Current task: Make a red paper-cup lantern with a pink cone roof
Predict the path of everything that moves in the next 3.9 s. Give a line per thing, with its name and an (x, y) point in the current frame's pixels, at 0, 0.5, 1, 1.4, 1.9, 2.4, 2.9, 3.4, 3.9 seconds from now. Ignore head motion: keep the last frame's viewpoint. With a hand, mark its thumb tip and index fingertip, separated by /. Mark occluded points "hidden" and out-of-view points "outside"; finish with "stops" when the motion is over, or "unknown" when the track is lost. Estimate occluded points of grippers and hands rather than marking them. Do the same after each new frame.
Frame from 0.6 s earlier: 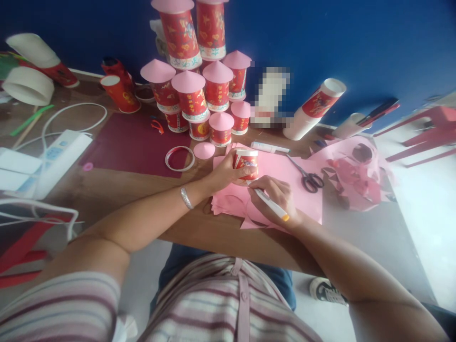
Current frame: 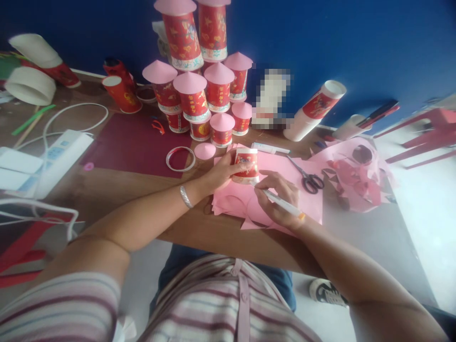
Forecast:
white marker with orange end: (284, 204) (282, 204) (280, 203) (278, 203) (278, 202) stops

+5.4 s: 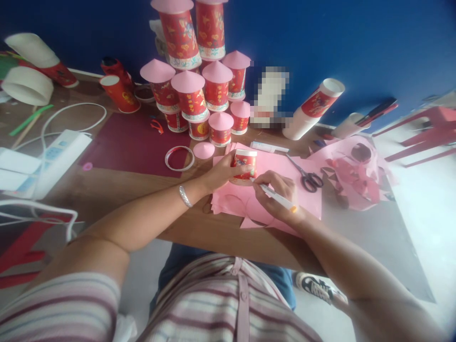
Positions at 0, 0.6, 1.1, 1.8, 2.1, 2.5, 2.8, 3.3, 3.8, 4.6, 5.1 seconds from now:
left hand: (256, 172)/(252, 166) (256, 168)/(251, 162) (255, 167)/(251, 162) (255, 166)/(250, 161) (253, 166)/(247, 158) (253, 166)/(248, 158) (253, 166)/(248, 159) (253, 166)/(248, 159) (254, 169)/(248, 160) (254, 169)/(248, 159) (251, 164)/(250, 151)

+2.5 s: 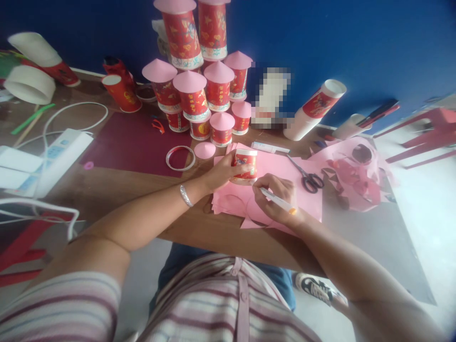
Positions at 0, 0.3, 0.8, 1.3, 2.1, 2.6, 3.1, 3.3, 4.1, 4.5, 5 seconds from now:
white marker with orange end: (278, 200) (277, 200) (276, 199) (275, 200) (277, 195) (287, 196) (286, 200) (287, 196) (279, 202) stops

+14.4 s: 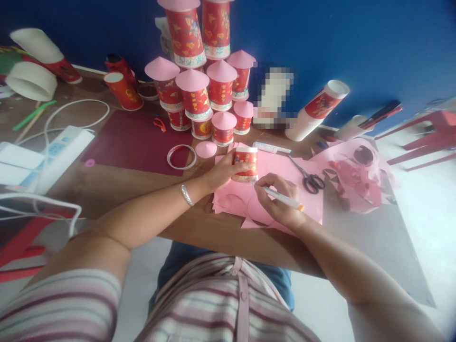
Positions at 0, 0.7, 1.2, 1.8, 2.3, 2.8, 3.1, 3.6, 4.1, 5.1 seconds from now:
white marker with orange end: (283, 198) (281, 198) (283, 196) (281, 203) (275, 202) (272, 206) (271, 205) (273, 203) (276, 206) (273, 209)
right hand: (258, 185)/(257, 190) (257, 184)/(256, 189) (260, 184)/(259, 188) (256, 188)/(257, 192) (250, 188)/(254, 192) (250, 190)/(253, 195) (249, 190)/(251, 195) (252, 187)/(254, 193) (254, 189)/(255, 195) (251, 193)/(251, 199)

